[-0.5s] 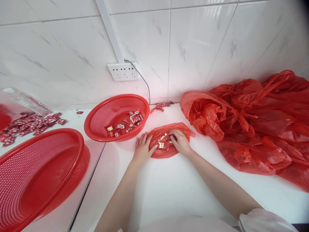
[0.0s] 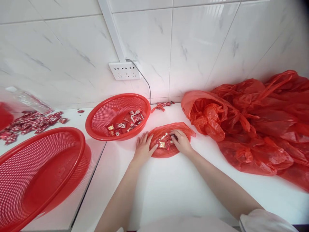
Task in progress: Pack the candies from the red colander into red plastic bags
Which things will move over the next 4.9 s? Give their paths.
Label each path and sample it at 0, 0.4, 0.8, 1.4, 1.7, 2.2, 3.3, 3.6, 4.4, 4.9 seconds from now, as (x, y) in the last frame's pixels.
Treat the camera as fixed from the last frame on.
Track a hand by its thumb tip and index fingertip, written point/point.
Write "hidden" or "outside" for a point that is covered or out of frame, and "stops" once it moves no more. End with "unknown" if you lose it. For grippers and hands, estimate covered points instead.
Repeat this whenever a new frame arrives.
red plastic bag with candies: (166, 140) (166, 140) (166, 140) (167, 140) (167, 140) (166, 137) (163, 138) (161, 130) (175, 157) (166, 148)
left hand: (157, 144)/(153, 134) (156, 144)/(152, 134) (156, 144)/(152, 134) (146, 140)/(144, 133) (144, 137)/(145, 139) (140, 134)/(139, 141) (160, 153)/(154, 135) (159, 139)/(154, 124) (180, 166)/(181, 153) (169, 153)/(165, 151)
right hand: (172, 136)/(169, 135) (172, 136)/(169, 135) (172, 136)/(169, 135) (184, 131)/(186, 124) (187, 140)/(192, 137) (193, 133)/(194, 134) (174, 142)/(171, 131) (171, 133)/(169, 125) (173, 129)/(175, 135) (170, 140)/(169, 134)

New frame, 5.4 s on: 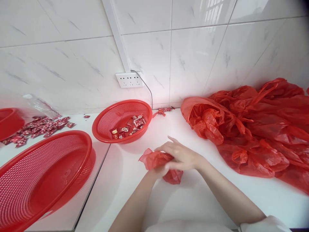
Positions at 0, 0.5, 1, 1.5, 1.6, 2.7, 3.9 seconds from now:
red plastic bag with candies: (164, 166) (166, 161) (161, 146) (162, 154) (162, 154) (161, 156) (156, 157)
left hand: (162, 148)/(165, 154) (160, 145)/(169, 138) (155, 141)/(155, 131) (165, 150)/(164, 140) (166, 151)/(165, 142) (159, 142)/(166, 139) (160, 149)/(159, 152)
right hand: (163, 166)/(155, 153) (173, 139)/(172, 141) (170, 148)/(173, 149) (171, 148)/(167, 149) (172, 147)/(169, 149) (174, 147)/(170, 148) (168, 155)/(158, 145)

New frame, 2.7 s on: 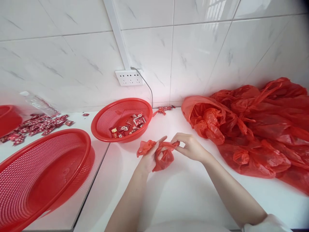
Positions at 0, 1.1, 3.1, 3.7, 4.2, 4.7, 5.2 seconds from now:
red plastic bag with candies: (161, 156) (157, 157) (161, 157) (164, 147) (163, 157) (206, 148) (249, 138)
left hand: (160, 141)/(166, 138) (161, 148)/(159, 151) unknown
right hand: (174, 147)/(171, 148) (168, 155)/(158, 144) (175, 149)/(171, 151) (182, 148)/(176, 145) (169, 168)/(160, 147) unknown

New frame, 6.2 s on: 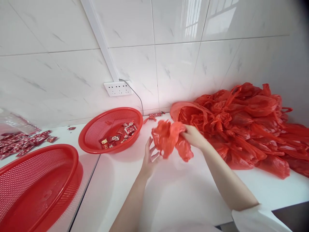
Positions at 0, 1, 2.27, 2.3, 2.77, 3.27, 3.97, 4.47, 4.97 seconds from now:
red plastic bag: (165, 137) (150, 147) (158, 153) (157, 154) (164, 153) (162, 159) (157, 163) stops
crumpled red plastic bag: (181, 142) (175, 114) (164, 129) stops
left hand: (161, 154)/(153, 139) (151, 146)/(151, 149) (146, 149)/(147, 154) (146, 149)/(148, 154) (148, 151)/(150, 148) (143, 174)/(151, 154) (151, 174)/(154, 153) (154, 162)/(152, 153) (154, 167)/(151, 154)
right hand: (181, 131)/(178, 133) (187, 112)/(185, 107) (168, 143)/(167, 146) (166, 145)/(164, 149) (172, 156)/(166, 145) (178, 152)/(173, 147) (168, 170)/(161, 149) (166, 157)/(162, 151) (166, 156)/(162, 151)

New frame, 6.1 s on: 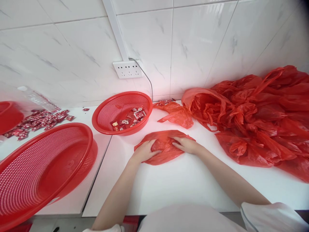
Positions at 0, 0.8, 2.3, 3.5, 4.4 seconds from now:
small red colander: (122, 113) (122, 113) (134, 109) (138, 105) (121, 101)
few dark red wrapped candies: hidden hidden hidden (146, 126) (162, 137)
left hand: (162, 151)/(159, 139) (163, 151)/(158, 133) (138, 136)/(137, 133) (147, 140)/(147, 135) (139, 137)/(140, 135)
right hand: (173, 142)/(169, 136) (167, 151)/(164, 131) (167, 141)/(162, 138) (153, 128)/(146, 124) (163, 122)/(159, 120)

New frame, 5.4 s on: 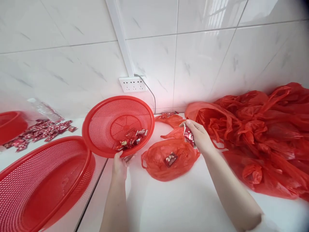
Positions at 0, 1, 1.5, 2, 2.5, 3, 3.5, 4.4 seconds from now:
handful of red and white wrapped candies: (189, 135) (171, 152) (163, 159) (161, 163) (161, 163) (158, 162) (160, 159) (163, 158)
left hand: (124, 151)/(127, 148) (152, 151)/(162, 159) (161, 156)/(161, 157) (163, 161)/(165, 165) (161, 158)/(165, 161) (159, 156)/(160, 162) (165, 159)/(162, 160) (159, 154)/(161, 160)
right hand: (186, 120)/(180, 128) (156, 166)/(157, 161) (162, 149)/(164, 159) (160, 155)/(164, 167) (159, 158)/(165, 167) (160, 153)/(166, 162) (161, 152)/(166, 157) (162, 157)/(163, 164)

